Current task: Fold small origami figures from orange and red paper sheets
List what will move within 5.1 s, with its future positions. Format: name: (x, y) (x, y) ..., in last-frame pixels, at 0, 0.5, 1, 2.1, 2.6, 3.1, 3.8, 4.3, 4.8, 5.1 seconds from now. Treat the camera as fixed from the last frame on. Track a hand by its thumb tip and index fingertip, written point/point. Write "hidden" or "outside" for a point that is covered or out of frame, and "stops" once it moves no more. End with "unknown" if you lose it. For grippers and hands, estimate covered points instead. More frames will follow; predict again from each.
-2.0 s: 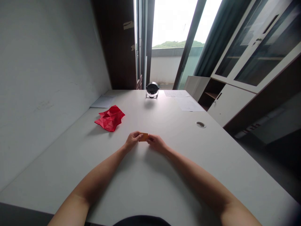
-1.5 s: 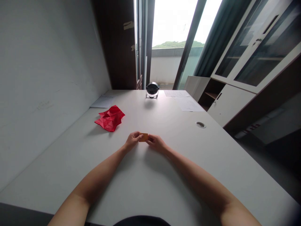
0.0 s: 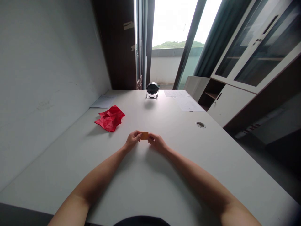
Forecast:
right hand: (148, 139)/(150, 142) (148, 137)/(147, 136) (147, 138)/(147, 139) (149, 136)/(150, 138) (149, 136)/(149, 138) (150, 136)/(150, 137) (148, 140)/(146, 140) (148, 141)/(147, 143) (147, 142)/(148, 142) (148, 139)/(150, 140)

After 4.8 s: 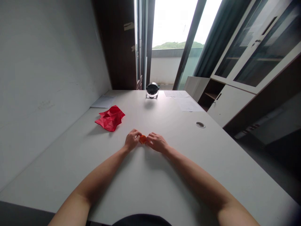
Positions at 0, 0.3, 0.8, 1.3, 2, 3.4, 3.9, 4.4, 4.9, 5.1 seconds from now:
left hand: (139, 136)/(142, 137) (139, 136)/(142, 135) (141, 135)/(141, 136) (141, 136)/(144, 133) (143, 138)/(142, 139) (145, 139)/(144, 141) (145, 138)/(143, 140) (145, 139)/(144, 140) (143, 135)/(143, 136) (142, 134)/(142, 135)
right hand: (147, 142)/(148, 141) (148, 139)/(150, 140) (152, 135)/(152, 136) (152, 136)/(152, 137) (151, 135)/(150, 137) (148, 138)/(148, 140) (148, 139)/(149, 140) (148, 139)/(150, 141) (150, 137)/(151, 139) (150, 137)/(151, 138)

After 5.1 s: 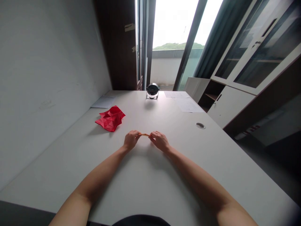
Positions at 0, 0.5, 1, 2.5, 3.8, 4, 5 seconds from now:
orange origami paper: (145, 134) (144, 133) (143, 132) (178, 122) (177, 120) (177, 120) (178, 122)
left hand: (142, 135)/(142, 136) (140, 132)/(141, 133) (138, 132)/(138, 134) (137, 133)/(138, 135) (112, 125)/(113, 124) (110, 124)/(110, 123) unknown
right hand: (150, 137)/(151, 139) (150, 137)/(152, 140) (150, 136)/(152, 140) (185, 125)/(186, 125) (179, 125)/(179, 123) (178, 125)/(177, 123) (170, 126)/(169, 125)

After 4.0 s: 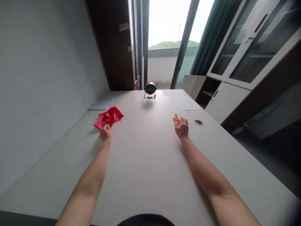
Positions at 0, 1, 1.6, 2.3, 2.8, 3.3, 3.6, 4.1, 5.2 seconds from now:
red paper sheet: (109, 118) hidden (147, 127) (146, 134) (146, 136) (145, 133) (146, 135) (144, 136) (146, 134)
right hand: (177, 123)/(176, 121) (169, 124)/(168, 124) (161, 128)/(158, 127) (153, 139)/(150, 131) (153, 139)/(151, 129) (157, 129)/(157, 130) (156, 130)/(156, 129) (152, 136)/(148, 134) (149, 138)/(147, 134)

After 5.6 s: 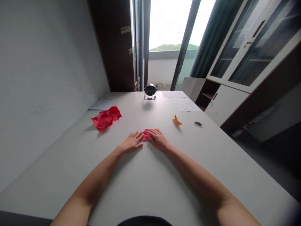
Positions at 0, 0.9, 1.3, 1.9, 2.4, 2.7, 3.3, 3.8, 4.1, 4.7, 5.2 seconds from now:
red paper sheet: (147, 135) (148, 135) (148, 134) (148, 137) (147, 141) (147, 142) (147, 141) (146, 137) (147, 137) (145, 140) (142, 137)
left hand: (143, 145)/(144, 135) (144, 145)/(145, 135) (143, 143)/(143, 133) (139, 139)/(141, 136) (137, 139)/(141, 136) (137, 140)/(141, 135) (139, 141)/(141, 137) (138, 135)/(138, 135) (141, 137)/(142, 137) (142, 137)/(143, 138) (140, 135)/(141, 135)
right hand: (149, 138)/(147, 132) (149, 140)/(147, 134) (154, 133)/(156, 127) (152, 137)/(152, 129) (150, 140)/(149, 132) (149, 141)/(147, 133) (150, 140)/(149, 135) (153, 133)/(153, 133) (155, 130)/(155, 131) (150, 134)/(149, 129) (145, 142)/(143, 133)

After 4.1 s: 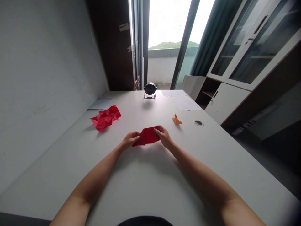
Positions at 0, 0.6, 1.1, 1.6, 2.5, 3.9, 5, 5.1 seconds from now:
red paper sheet: (147, 136) (146, 139) (142, 136) (141, 141) (141, 146) (141, 143) (144, 139) (144, 139)
right hand: (155, 130)/(155, 130) (150, 133)/(149, 128) (146, 141)/(143, 133) (148, 139)/(147, 142) (146, 142)/(150, 145) (149, 138)/(149, 141) (154, 131)/(152, 134) (153, 133)/(151, 135)

